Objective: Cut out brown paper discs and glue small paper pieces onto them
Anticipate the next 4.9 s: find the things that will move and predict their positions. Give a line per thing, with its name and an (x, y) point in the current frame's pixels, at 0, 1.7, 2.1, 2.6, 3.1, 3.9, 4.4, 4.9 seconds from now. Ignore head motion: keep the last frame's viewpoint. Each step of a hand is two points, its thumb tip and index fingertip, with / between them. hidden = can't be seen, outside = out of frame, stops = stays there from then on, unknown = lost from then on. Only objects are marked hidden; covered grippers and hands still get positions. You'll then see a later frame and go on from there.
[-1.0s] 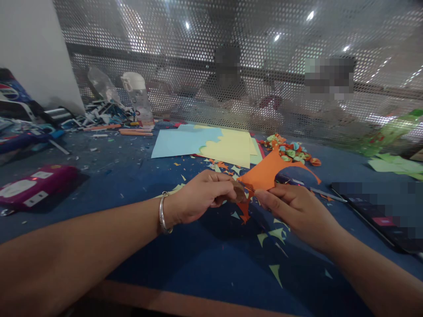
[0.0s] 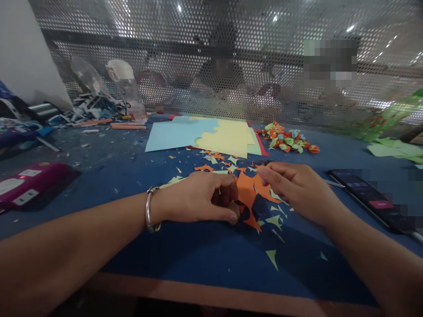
small dark scissors: (262, 167) (256, 191) (247, 199) stops
light blue paper disc: hidden hidden (226, 172) (236, 180) (239, 183) (243, 183) stops
right hand: (256, 168)/(270, 190) (253, 192)/(269, 199) (250, 188)/(254, 180) (250, 194)/(243, 194) (251, 187)/(252, 189) (249, 189)/(253, 190) (248, 187)/(254, 188) (245, 187)/(258, 191)

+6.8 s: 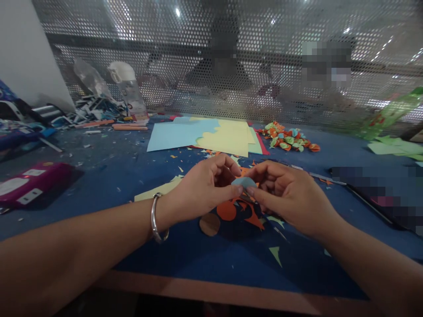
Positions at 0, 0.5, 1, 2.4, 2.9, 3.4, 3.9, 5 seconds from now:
light blue paper disc: (244, 183) (243, 181) (241, 180) (238, 179) (238, 181) (241, 183) (236, 177) (237, 176)
left hand: (247, 190)/(239, 178) (248, 190)/(242, 179) (247, 195)/(238, 185) (240, 178)/(229, 164) (241, 182)/(230, 161) (240, 182)/(233, 159) (239, 178)/(228, 161) (252, 177)/(233, 180)
right hand: (245, 190)/(244, 183) (245, 189)/(247, 183) (251, 186)/(251, 181) (252, 192)/(240, 191) (246, 189)/(245, 190) (242, 189)/(248, 193) (247, 187)/(246, 189) (252, 186)/(247, 185)

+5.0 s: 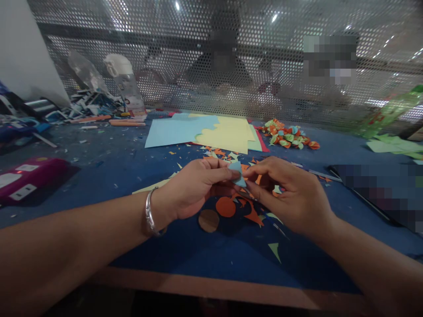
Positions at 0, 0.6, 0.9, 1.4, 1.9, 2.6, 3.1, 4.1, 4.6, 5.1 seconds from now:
small dark scissors: (250, 190) (250, 190) (250, 190) (250, 190) (250, 190) (250, 190) (250, 190) (250, 190) (250, 190) (256, 182)
light blue paper disc: (237, 173) (243, 175) (245, 175) (242, 177) (240, 180) (238, 182) (240, 182) (243, 171) (229, 160) (233, 167)
left hand: (252, 173)/(232, 177) (255, 184)/(243, 186) (252, 184)/(243, 187) (248, 184)/(241, 187) (241, 187)/(232, 190) (244, 192)/(235, 195) (252, 194)/(237, 202) (252, 176)/(241, 176) (235, 160)/(228, 164) (242, 169)/(234, 171)
right hand: (252, 183)/(247, 181) (249, 183)/(252, 187) (248, 182)/(253, 186) (246, 180)/(249, 180) (244, 182)/(244, 184) (247, 182)/(247, 186) (246, 184)/(249, 187) (248, 176)/(252, 181) (255, 201)/(260, 203) (252, 183)/(258, 190)

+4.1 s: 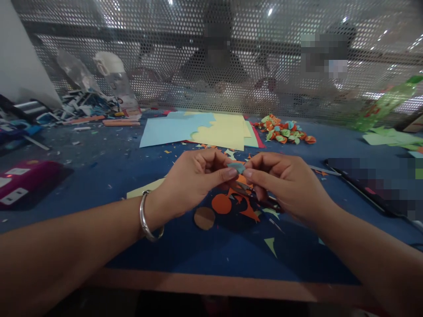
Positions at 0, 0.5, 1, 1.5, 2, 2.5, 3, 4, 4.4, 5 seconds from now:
small dark scissors: (245, 186) (246, 186) (251, 178) (252, 179) (254, 172) (248, 162) stops
light blue paper disc: (237, 167) (223, 157) (227, 163) (231, 161) stops
left hand: (245, 173)/(235, 173) (229, 157)/(222, 161) (236, 165)/(229, 168) (239, 163)/(227, 165) (243, 163)/(230, 167) (238, 160)/(228, 165) (241, 164)/(232, 168) (242, 167)/(232, 170) stops
right hand: (242, 172)/(247, 177) (251, 197)/(256, 199) (247, 180)/(253, 186) (245, 171)/(250, 182) (248, 161)/(249, 181) (252, 161)/(252, 179) (245, 168)/(251, 182) (244, 169)/(252, 186) (245, 169)/(254, 187) (245, 168)/(258, 186)

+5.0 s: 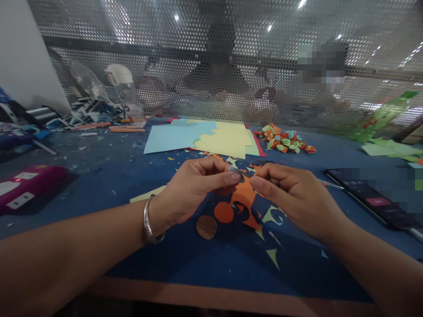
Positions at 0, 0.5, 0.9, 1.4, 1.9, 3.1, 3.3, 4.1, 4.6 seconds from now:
small dark scissors: (249, 173) (248, 174) (253, 171) (257, 181) (256, 189) (261, 198) (261, 198) (261, 198) hidden
orange paper disc: (224, 213) (224, 213) (224, 213) (224, 213) (225, 214) (234, 188) (232, 186) (235, 187) (238, 182)
light blue paper disc: (234, 171) (235, 172) (234, 172) (225, 180) (226, 179) hidden hidden hidden hidden
left hand: (244, 176)/(232, 180) (245, 178)/(235, 182) (242, 177)/(233, 177) (223, 186)/(221, 187) (225, 213)/(224, 203) (240, 191)/(236, 193) (243, 190)/(235, 186) (241, 189)/(239, 185) (248, 187)/(241, 186)
right hand: (248, 178)/(260, 196) (249, 179)/(259, 197) (249, 174)/(260, 189) (247, 183)/(261, 192) (247, 191)/(265, 198) (249, 196)/(244, 197) (250, 197)/(243, 197) (251, 194)/(244, 196) (249, 189)/(247, 193)

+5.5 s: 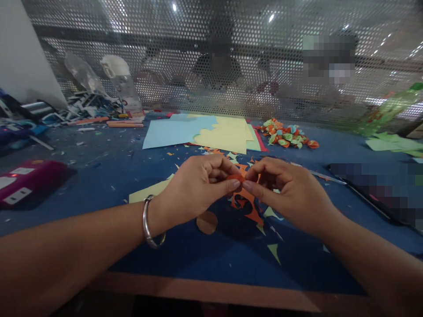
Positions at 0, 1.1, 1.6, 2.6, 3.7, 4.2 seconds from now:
left hand: (243, 185)/(239, 181) (243, 169)/(236, 183) (245, 175)/(237, 184) (243, 175)/(232, 177) (246, 180)/(243, 188) (250, 189)/(242, 189)

